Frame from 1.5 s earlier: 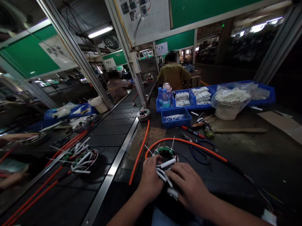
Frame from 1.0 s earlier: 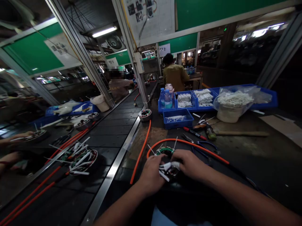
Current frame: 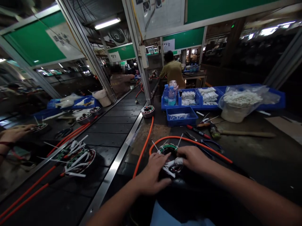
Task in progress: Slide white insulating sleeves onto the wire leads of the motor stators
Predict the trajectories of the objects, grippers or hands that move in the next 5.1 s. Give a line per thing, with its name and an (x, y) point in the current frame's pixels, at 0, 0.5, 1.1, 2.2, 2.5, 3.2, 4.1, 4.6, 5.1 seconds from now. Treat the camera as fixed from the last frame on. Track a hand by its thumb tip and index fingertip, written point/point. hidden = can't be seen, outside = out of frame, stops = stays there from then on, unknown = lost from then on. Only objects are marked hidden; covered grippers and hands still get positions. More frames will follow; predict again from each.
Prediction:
white insulating sleeve: hidden hidden hidden hidden hidden (192, 104) (180, 159) stops
left hand: (173, 178)/(175, 158) (173, 166)/(174, 165) (172, 164)/(174, 167) unknown
right hand: (182, 159)/(179, 161) (185, 175)/(175, 160) (181, 173)/(175, 168) (189, 102)/(190, 101) (187, 103)/(188, 104) (193, 103)/(192, 101) (189, 167)/(182, 168) (187, 171)/(177, 169) (190, 166)/(180, 157)

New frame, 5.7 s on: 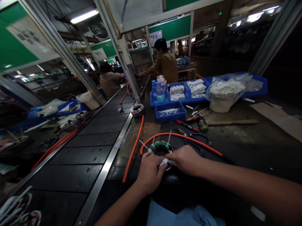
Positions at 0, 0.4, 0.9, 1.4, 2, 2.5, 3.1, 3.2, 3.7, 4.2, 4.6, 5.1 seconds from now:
motor stator with orange cable: (160, 155) (164, 160) (164, 159) (163, 159) (164, 159) (163, 161) (165, 160) (165, 159) (163, 164) (163, 155) (162, 153) (163, 150)
white insulating sleeve: (164, 162) (165, 168) (167, 168) (167, 168) (167, 167) hidden hidden hidden hidden hidden hidden hidden
left hand: (165, 165)/(168, 164) (162, 174)/(169, 166) (168, 177)/(170, 168) (168, 176)/(169, 168) (167, 176)/(168, 167) (167, 177)/(170, 166) (163, 175)/(169, 166) (164, 174)/(170, 168) (174, 177)/(166, 173) (175, 169)/(170, 160) (169, 162)/(172, 157) (167, 160)/(172, 153)
right hand: (171, 162)/(168, 163) (187, 162)/(178, 161) (178, 158)/(174, 161) (176, 163)/(176, 166) (176, 162)/(174, 165) (168, 161)/(168, 164) (176, 165)/(172, 164) (176, 164)/(171, 164) (175, 164)/(170, 163) (176, 159)/(171, 157) (173, 155)/(170, 154) (218, 102)/(215, 96)

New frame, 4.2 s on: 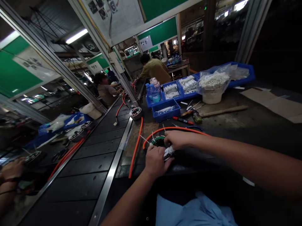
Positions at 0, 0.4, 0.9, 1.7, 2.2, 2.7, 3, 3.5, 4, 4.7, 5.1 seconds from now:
white cable tie: hidden hidden hidden (183, 151) (181, 167) (173, 155) stops
left hand: (172, 159)/(167, 153) (166, 154)/(169, 149) (163, 152)/(167, 145) (165, 154)/(168, 146) (165, 153)/(168, 146) (165, 153)/(164, 140) (165, 155)/(171, 149) stops
right hand: (172, 150)/(168, 149) (169, 147)/(167, 147) (205, 94)/(202, 89) (206, 172)/(199, 168) (210, 201)/(201, 193) (177, 162)/(173, 161) (175, 162)/(173, 155) (174, 160)/(176, 155) (173, 160)/(172, 153) (175, 160)/(173, 153) (177, 162)/(177, 155)

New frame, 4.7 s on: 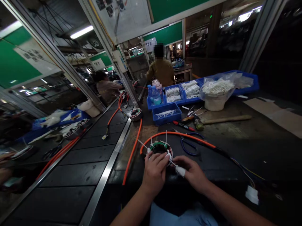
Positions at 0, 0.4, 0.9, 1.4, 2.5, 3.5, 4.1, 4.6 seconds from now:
left hand: (165, 163)/(172, 157) (164, 164)/(172, 157) (163, 163)/(172, 156) (163, 165)/(172, 158) (163, 165)/(172, 158) (163, 164)/(168, 156) (164, 165)/(164, 162) (161, 169)/(163, 162)
right hand: (175, 170)/(173, 162) (176, 173)/(177, 164) (171, 169)/(173, 161) (174, 170)/(170, 165) (177, 173)/(173, 171) (173, 166)/(173, 168) (167, 158)/(168, 160) (165, 152)/(164, 153)

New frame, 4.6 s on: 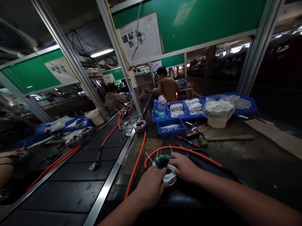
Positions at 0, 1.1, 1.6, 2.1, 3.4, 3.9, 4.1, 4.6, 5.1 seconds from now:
white cable tie: hidden hidden hidden (190, 195) (178, 184) (175, 181) (177, 184) (175, 183) hidden
left hand: (168, 184)/(170, 177) (176, 179)/(175, 170) (175, 179)/(175, 168) (172, 181)/(172, 166) (172, 180)/(178, 174) (170, 181)/(177, 174) (171, 182)/(176, 174) (170, 183)/(177, 174) (170, 185)/(177, 175)
right hand: (172, 166)/(170, 167) (224, 109)/(221, 108) (224, 106)/(223, 103) outside (182, 188)/(181, 184) (180, 188)/(174, 184) (181, 191)/(174, 184) (185, 193)/(174, 187) (177, 182)/(176, 183)

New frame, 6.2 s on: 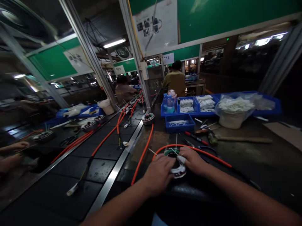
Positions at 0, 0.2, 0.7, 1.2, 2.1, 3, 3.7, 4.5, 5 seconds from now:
motor stator with orange cable: (174, 162) (176, 160) (176, 158) (178, 159) (178, 160) (179, 159) (179, 159) (177, 156) (177, 157)
white cable tie: hidden hidden hidden hidden (198, 185) (188, 173) (190, 176) (187, 175) (185, 175)
left hand: (176, 177)/(178, 168) (177, 169)/(174, 171) (177, 167)/(179, 169) (176, 170)/(184, 160) (180, 168)/(181, 160) (181, 170)/(189, 165) (181, 170)/(189, 164) (178, 169)/(184, 171) (179, 174)/(183, 170)
right hand: (177, 156)/(179, 162) (178, 154)/(181, 161) (234, 112)/(234, 106) (234, 111)/(233, 108) (225, 221)/(219, 214) (196, 181)/(191, 176) (198, 185)/(192, 180) (184, 164)/(186, 166) (183, 172)/(185, 174)

